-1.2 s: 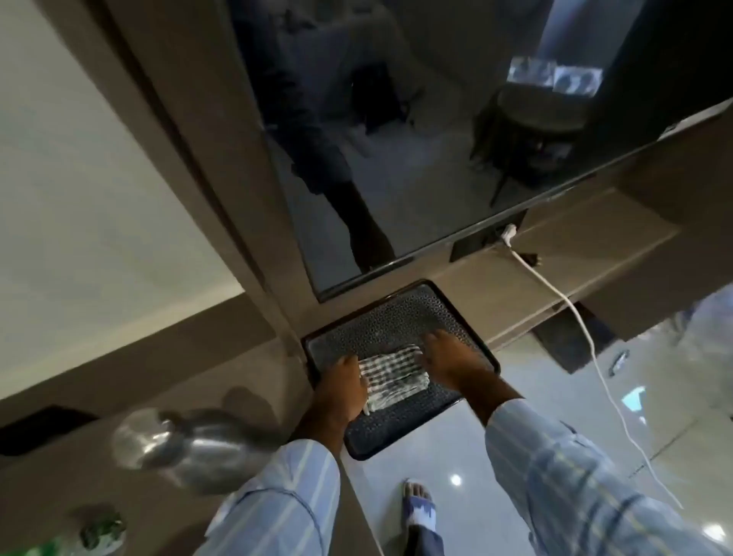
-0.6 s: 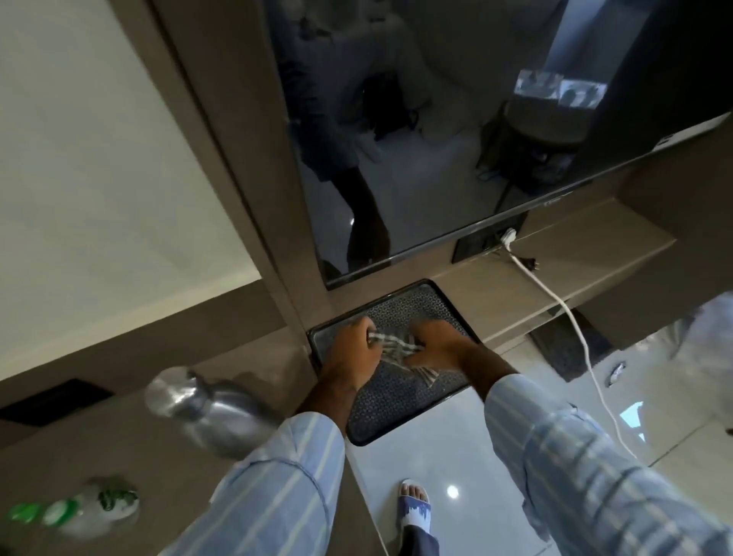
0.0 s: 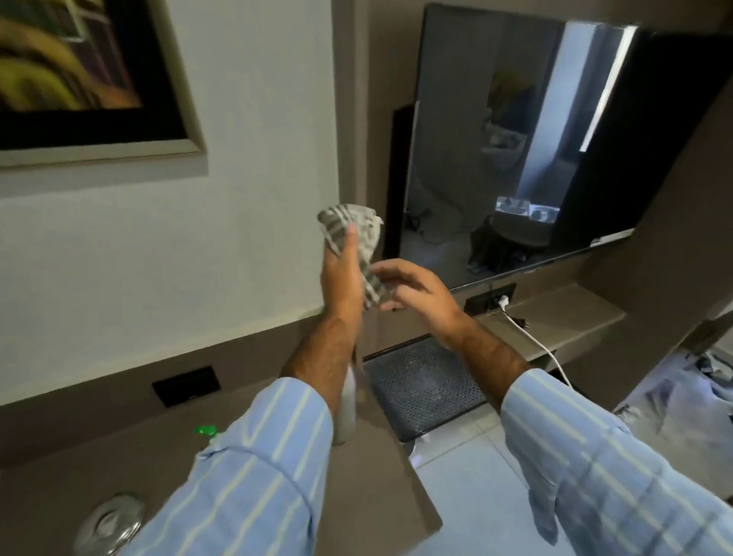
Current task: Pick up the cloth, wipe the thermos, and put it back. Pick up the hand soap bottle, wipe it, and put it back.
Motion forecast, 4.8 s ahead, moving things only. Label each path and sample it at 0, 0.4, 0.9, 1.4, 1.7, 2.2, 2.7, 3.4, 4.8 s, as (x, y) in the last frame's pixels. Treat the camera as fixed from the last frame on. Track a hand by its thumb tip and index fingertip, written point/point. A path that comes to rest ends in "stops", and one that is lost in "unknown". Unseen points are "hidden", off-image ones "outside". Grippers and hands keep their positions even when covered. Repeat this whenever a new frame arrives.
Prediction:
checkered cloth: (359, 244) (300, 350) (321, 364) (244, 384) (201, 411) (171, 414) (172, 376) (205, 517) (38, 554)
clear hand soap bottle with green pump: (211, 438) (211, 438) (211, 438) (211, 438) (211, 438) (206, 447) (195, 410) (256, 377) (211, 458)
left hand: (352, 223)/(353, 227) (294, 339)/(305, 344) (312, 366)/(314, 362) (228, 370)/(241, 383) (205, 421)/(197, 419) (155, 390)/(169, 408) (173, 361)/(188, 366) (233, 525)/(200, 518) outside
right hand: (387, 298)/(373, 281) (313, 327)/(309, 327) (322, 328)/(304, 314) (297, 329)/(309, 316) (238, 436)/(246, 422) (196, 457)/(196, 441) (187, 390)/(187, 416) (239, 377)/(256, 359) (234, 496)/(245, 464)

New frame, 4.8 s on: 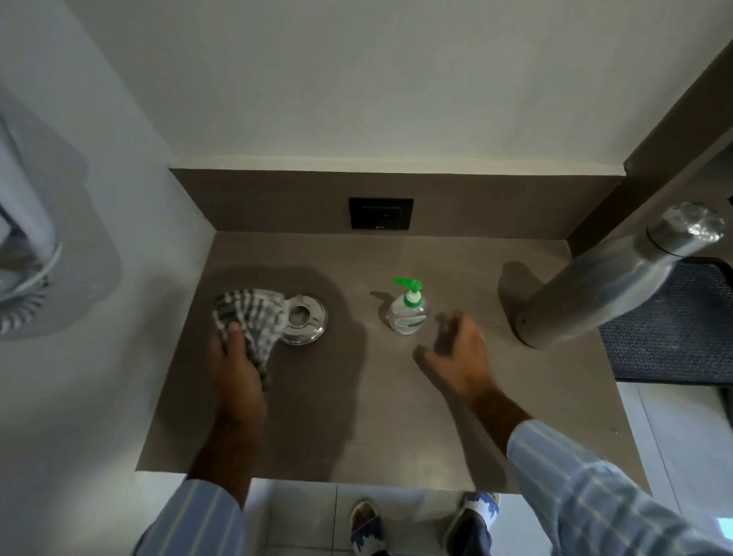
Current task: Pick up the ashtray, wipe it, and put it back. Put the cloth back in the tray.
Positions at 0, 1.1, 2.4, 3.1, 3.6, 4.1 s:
checkered cloth: (254, 323) (271, 298) (237, 392) (326, 192) outside (703, 316)
round metal ashtray: (300, 319) (281, 318) (283, 317) (302, 322) (302, 322) hidden
left hand: (236, 325)/(239, 319) (271, 299)/(282, 300) (213, 391)/(229, 391) (336, 211)/(312, 148) outside (671, 316)/(642, 312)
right hand: (418, 354)/(433, 326) (283, 282)/(258, 288) (288, 306)/(295, 318) (340, 132)/(320, 150) outside outside

